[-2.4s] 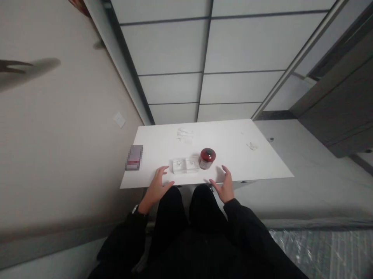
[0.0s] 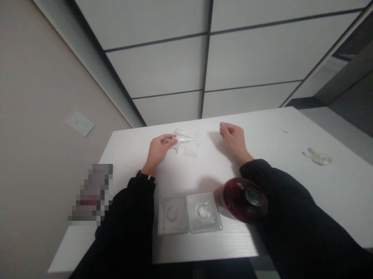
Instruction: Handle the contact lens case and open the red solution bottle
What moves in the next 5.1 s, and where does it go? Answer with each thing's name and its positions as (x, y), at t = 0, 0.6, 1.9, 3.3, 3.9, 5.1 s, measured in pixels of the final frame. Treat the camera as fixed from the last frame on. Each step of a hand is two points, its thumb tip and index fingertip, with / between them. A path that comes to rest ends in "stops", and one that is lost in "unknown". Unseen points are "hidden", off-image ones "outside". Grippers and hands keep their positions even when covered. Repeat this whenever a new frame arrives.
white pump dispenser head: (182, 139) (179, 138) (171, 214) (172, 215) (174, 218) (175, 215)
left hand: (177, 139)/(175, 137) (173, 135)/(172, 128) (192, 236)/(177, 198) (193, 237)/(173, 205) (186, 248)/(170, 200) (194, 226)/(182, 203)

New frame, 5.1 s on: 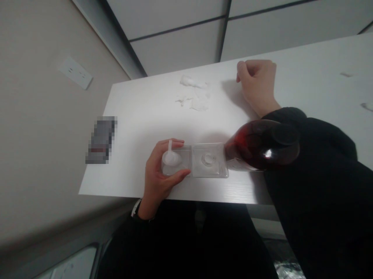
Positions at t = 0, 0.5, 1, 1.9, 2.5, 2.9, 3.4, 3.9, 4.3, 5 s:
white pump dispenser head: (171, 158) (170, 159) (170, 160) (171, 158) (171, 158) (172, 159) (159, 149) stops
left hand: (191, 170)/(180, 149) (186, 161)/(182, 153) (185, 161)/(175, 152) (184, 161)/(173, 153) (183, 162)/(174, 152) (184, 160)/(174, 153) (200, 183)/(175, 130) (194, 177)/(174, 120) (183, 166)/(158, 117) (174, 84)/(180, 70)
right hand: (239, 64)/(240, 83) (238, 65)/(240, 84) (237, 67)/(238, 85) (237, 66)/(239, 85) (239, 66)/(238, 85) (239, 66)/(238, 85) (236, 67)/(239, 85) (234, 66)/(237, 84) (231, 67)/(238, 84) (227, 70)/(232, 85)

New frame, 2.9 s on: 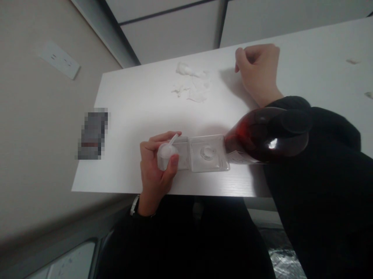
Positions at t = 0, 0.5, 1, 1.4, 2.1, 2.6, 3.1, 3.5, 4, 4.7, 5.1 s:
white pump dispenser head: (167, 153) (153, 145) stops
white pump dispenser head: (189, 71) (189, 71) (189, 71) (189, 71) (189, 71) (173, 37) (181, 130) (190, 138) stops
left hand: (181, 154)/(169, 147) (197, 177)/(170, 121) (191, 172)/(168, 110) (180, 160)/(151, 107) (169, 71)/(175, 56) (166, 41)/(165, 39) (147, 131)/(173, 117) (173, 136)/(193, 129) (194, 146)/(196, 138) (180, 147)/(160, 67) (125, 151)/(159, 109)
right hand: (239, 51)/(238, 73) (236, 53)/(238, 72) (235, 51)/(237, 72) (231, 52)/(238, 72) (227, 56)/(232, 73) (227, 56)/(230, 73) (231, 55)/(237, 71) (232, 53)/(239, 70) (231, 55)/(238, 69) (231, 53)/(238, 69) outside/(269, 46)

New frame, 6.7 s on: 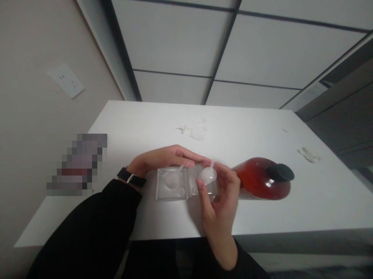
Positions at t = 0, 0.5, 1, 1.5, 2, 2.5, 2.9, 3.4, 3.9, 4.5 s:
left hand: (197, 168)/(211, 165) (199, 167)/(213, 163) (198, 168)/(211, 163) (198, 168)/(211, 163) (199, 166)/(209, 165) (201, 166)/(208, 167) (200, 166)/(206, 170) (199, 167)/(202, 171) (171, 149)/(182, 143) (176, 182)/(170, 169)
right hand: (198, 181)/(213, 165) (194, 182)/(218, 161) (195, 181)/(209, 174) (199, 181)/(200, 172) (199, 182)/(200, 167) (198, 179)/(201, 168) (199, 178)/(197, 168) (198, 180)/(198, 162) (200, 182)/(196, 171) (199, 188)/(197, 175)

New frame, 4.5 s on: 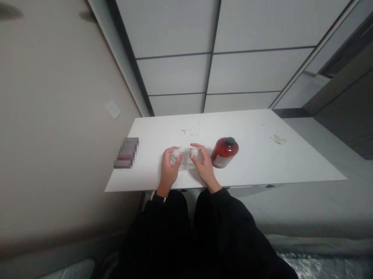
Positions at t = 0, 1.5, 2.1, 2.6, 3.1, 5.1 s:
white pump dispenser head: (175, 153) (176, 152) (175, 153) (175, 152) (175, 151) (175, 143)
white pump dispenser head: (194, 152) (203, 159) (198, 158) (212, 153) stops
clear square bottle: (192, 159) (200, 169) (195, 168) (211, 164) stops
red bottle with black cap: (224, 153) (224, 153) (224, 153) (224, 153) (222, 153) (207, 144)
right hand: (191, 155)/(191, 150) (194, 154)/(190, 149) (195, 153)/(190, 147) (224, 191)/(222, 184) (210, 165)/(229, 141) (203, 158)/(208, 143)

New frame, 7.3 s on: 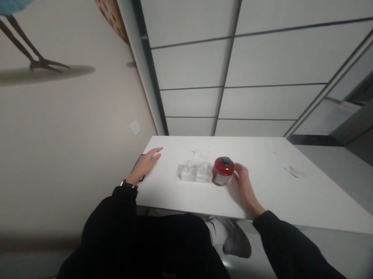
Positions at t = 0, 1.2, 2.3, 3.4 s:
left hand: (159, 156)/(161, 150) (138, 171)/(141, 157) (152, 150)/(153, 146) (226, 159)/(233, 159)
right hand: (239, 170)/(234, 164) (239, 147)/(239, 152) (236, 146)/(233, 150) (228, 168)/(217, 157)

